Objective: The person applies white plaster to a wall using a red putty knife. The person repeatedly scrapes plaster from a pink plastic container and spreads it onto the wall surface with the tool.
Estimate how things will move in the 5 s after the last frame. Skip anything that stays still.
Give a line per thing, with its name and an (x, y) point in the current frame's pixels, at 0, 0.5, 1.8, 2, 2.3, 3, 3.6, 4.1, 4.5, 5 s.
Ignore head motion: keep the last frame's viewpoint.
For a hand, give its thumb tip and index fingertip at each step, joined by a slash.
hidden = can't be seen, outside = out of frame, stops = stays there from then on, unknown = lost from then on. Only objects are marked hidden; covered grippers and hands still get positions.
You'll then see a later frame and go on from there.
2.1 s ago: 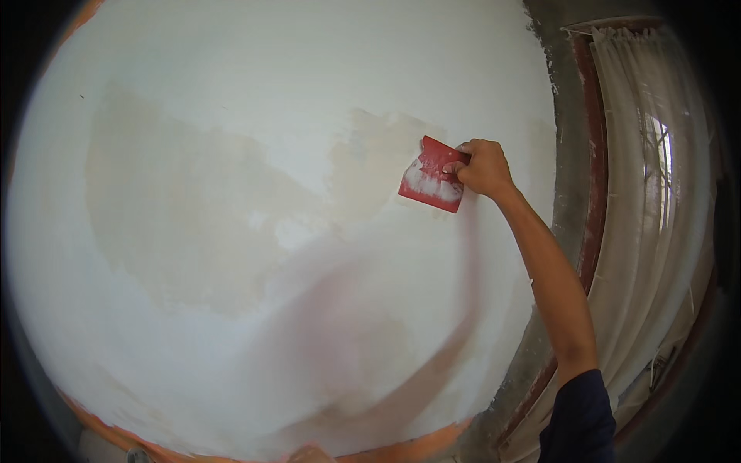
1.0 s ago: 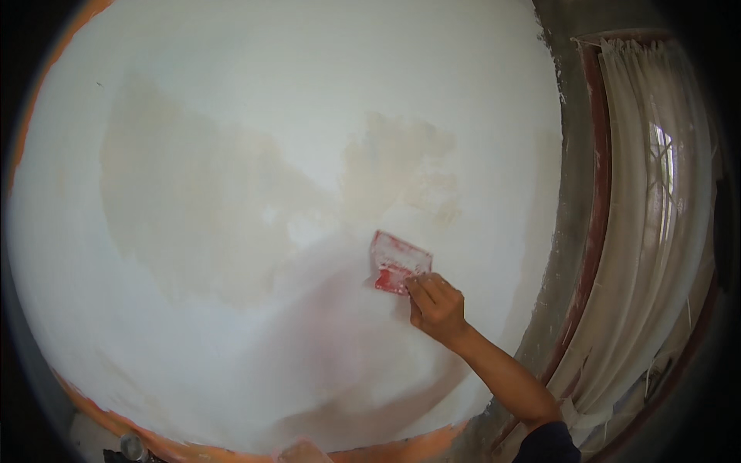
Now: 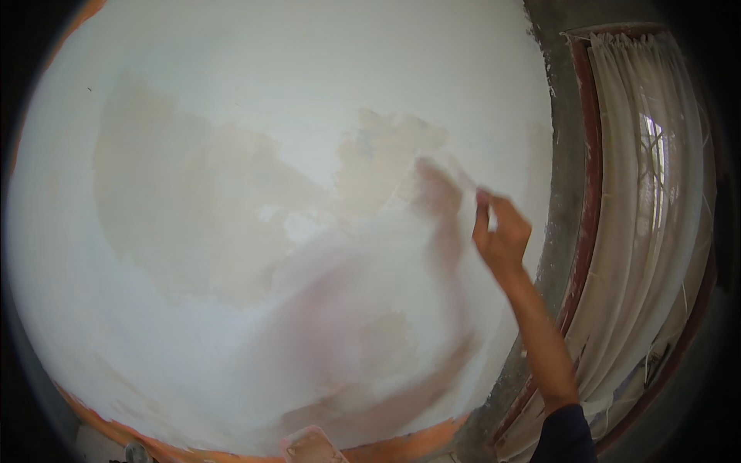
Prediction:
red putty knife: (465, 181) (358, 240) (359, 407) (348, 413) (339, 414) (343, 420) (359, 414) (351, 414) stops
pink plastic container: (313, 448) (280, 431) (345, 421) (343, 420) (339, 416) (348, 419) (350, 422) (345, 423) (352, 421) (349, 417)
left hand: outside/(306, 458) (256, 452)/(277, 445) (332, 421)/(339, 416) (332, 422)/(340, 416) (327, 420)/(335, 415) (335, 420)/(342, 418) (339, 421)/(346, 419) (334, 421)/(339, 420) (339, 420)/(345, 419) (336, 414)/(342, 415)
right hand: (484, 201)/(483, 196) (391, 258)/(384, 247) (363, 407)/(365, 403) (353, 414)/(355, 410) (342, 418)/(345, 412) (346, 424)/(347, 420) (363, 417)/(365, 413) (354, 417)/(356, 413) stops

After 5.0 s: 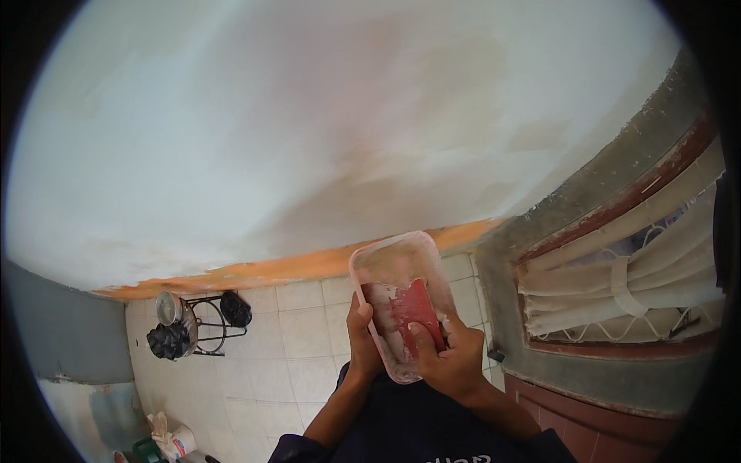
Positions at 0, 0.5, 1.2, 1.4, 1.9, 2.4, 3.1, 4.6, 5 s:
red putty knife: (405, 315) (417, 324) (463, 325) (455, 327) (458, 300) (605, 287) hidden hidden hidden
pink plastic container: (404, 301) (405, 309) (452, 311) (442, 315) (441, 292) (507, 323) outside hidden hidden
left hand: (360, 304)/(378, 280) (367, 310)/(384, 290) (424, 313)/(431, 292) (420, 311)/(426, 300) (423, 286)/(427, 277) (456, 313)/(482, 282) unknown
right hand: (415, 326)/(424, 319) (435, 332)/(436, 316) (476, 330)/(476, 319) (469, 326)/(467, 318) (478, 293)/(473, 285) (629, 311)/(612, 282) unknown

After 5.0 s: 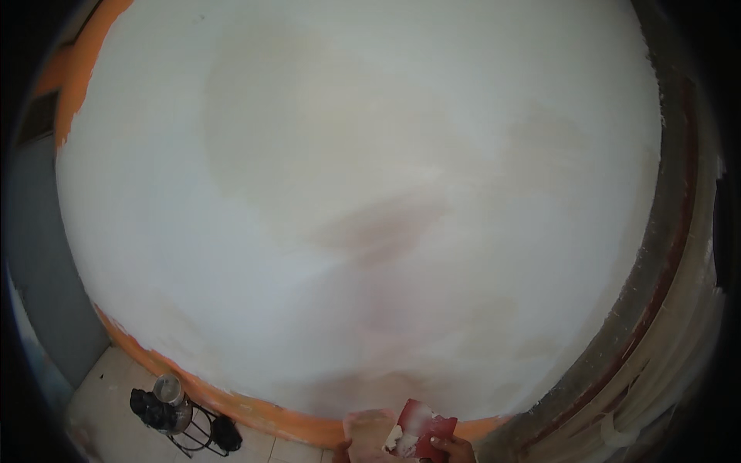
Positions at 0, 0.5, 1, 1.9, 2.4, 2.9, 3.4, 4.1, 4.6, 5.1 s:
red putty knife: (421, 432) (207, 366) (161, 351) (168, 341) (154, 328) (193, 333) (218, 305) (234, 318) (216, 298) (215, 312)
pink plastic container: (373, 439) (204, 380) (157, 360) (167, 354) (156, 338) (154, 332) (174, 319) (188, 320) (173, 319) (169, 320)
left hand: (344, 439)/(372, 434) (190, 366)/(209, 371) (149, 347)/(164, 354) (158, 347)/(171, 351) (151, 331)/(161, 336) (147, 325)/(158, 328) (167, 313)/(177, 315) (178, 313)/(189, 316) (164, 312)/(175, 316) (160, 314)/(170, 317)
right hand: (432, 439)/(426, 430) (207, 374)/(211, 370) (159, 356)/(165, 354) (165, 345)/(171, 343) (151, 331)/(156, 330) (190, 333)/(195, 335) (218, 303)/(220, 304) (231, 318)/(236, 320) (214, 297)/(218, 299) (213, 312)/(216, 313)

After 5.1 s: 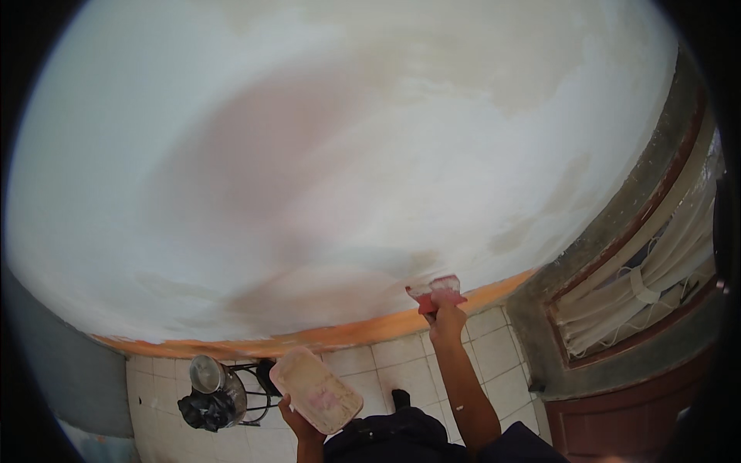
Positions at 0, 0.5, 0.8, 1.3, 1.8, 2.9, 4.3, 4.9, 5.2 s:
red putty knife: (437, 294) (401, 261) (409, 297) (393, 278) (480, 291) (524, 272) (438, 301) (374, 298) (371, 337)
pink plastic container: (316, 391) (267, 388) (273, 388) (247, 397) (325, 392) (393, 388) (276, 415) (232, 426) (207, 413)
left hand: (285, 396)/(303, 376) (236, 392)/(257, 373) (241, 391)/(262, 373) (212, 399)/(238, 380) (290, 396)/(310, 374) (365, 400)/(374, 372) (243, 422)/(263, 398) (201, 429)/(223, 408) (177, 414)/(199, 397)
right hand: (434, 297)/(437, 293) (407, 268)/(406, 264) (408, 305)/(411, 302) (390, 285)/(396, 280) (482, 297)/(482, 294) (525, 276)/(524, 273) (440, 312)/(439, 309) (369, 297)/(359, 301) (372, 352)/(374, 349)

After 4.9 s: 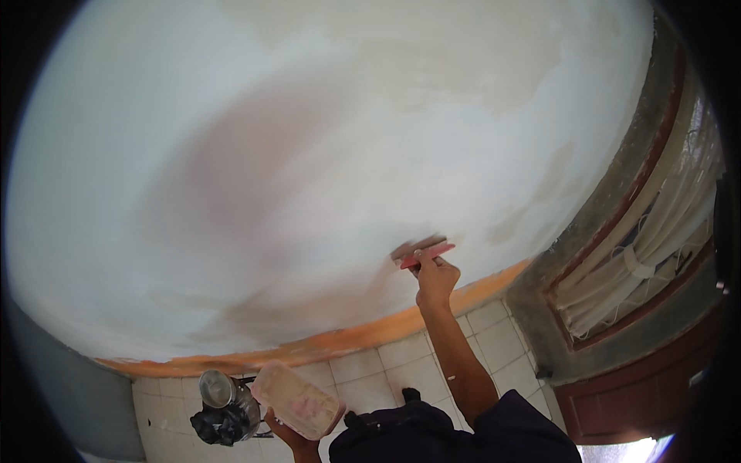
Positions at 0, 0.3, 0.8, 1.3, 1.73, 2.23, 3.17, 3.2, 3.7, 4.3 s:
red putty knife: (424, 253) (422, 288) (403, 274) (448, 285) (482, 225) (459, 280) (438, 305) (435, 304) (364, 331) (309, 350)
pink plastic container: (298, 400) (268, 393) (259, 399) (285, 391) (320, 392) (341, 374) (297, 406) (293, 409) (228, 422) (200, 403)
left hand: (267, 409)/(285, 385) (237, 401)/(257, 380) (228, 405)/(248, 382) (253, 399)/(274, 375) (290, 402)/(307, 376) (315, 383)/(326, 362) (267, 414)/(283, 392) (263, 416)/(280, 394) (200, 424)/(218, 406) (176, 402)/(195, 388)
right hand: (420, 252)/(412, 257) (425, 298)/(424, 298) (398, 275)/(399, 273) (449, 290)/(449, 291) (483, 224)/(475, 230) (461, 289)/(461, 285) (437, 306)/(432, 312) (435, 307)/(429, 314) (367, 339)/(368, 339) (306, 354)/(314, 353)

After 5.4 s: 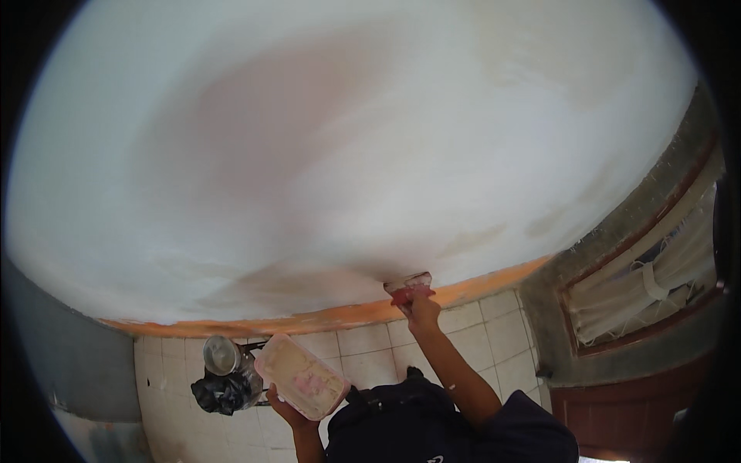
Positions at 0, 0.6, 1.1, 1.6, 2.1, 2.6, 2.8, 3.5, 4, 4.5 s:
red putty knife: (409, 288) (385, 348) (341, 368) (348, 384) (387, 347) (397, 322) (380, 315) (406, 321) (476, 306) (523, 243)
pink plastic container: (302, 377) (236, 420) (220, 453) (223, 444) (246, 424) (237, 425) (237, 421) (266, 422) (355, 409) (464, 344)
left hand: (270, 385)/(287, 362) (206, 422)/(227, 401) (192, 453)/(212, 434) (194, 445)/(214, 426) (215, 427)/(236, 404) (206, 427)/(229, 405) (206, 424)/(228, 403) (234, 429)/(258, 404) (321, 419)/(341, 391) (447, 353)/(446, 329)
right hand: (408, 292)/(408, 288) (383, 363)/(382, 361) (340, 370)/(338, 368) (353, 403)/(354, 393) (389, 354)/(392, 351) (395, 322)/(396, 323) (381, 316)/(380, 320) (407, 333)/(404, 332) (481, 318)/(482, 312) (529, 246)/(530, 242)

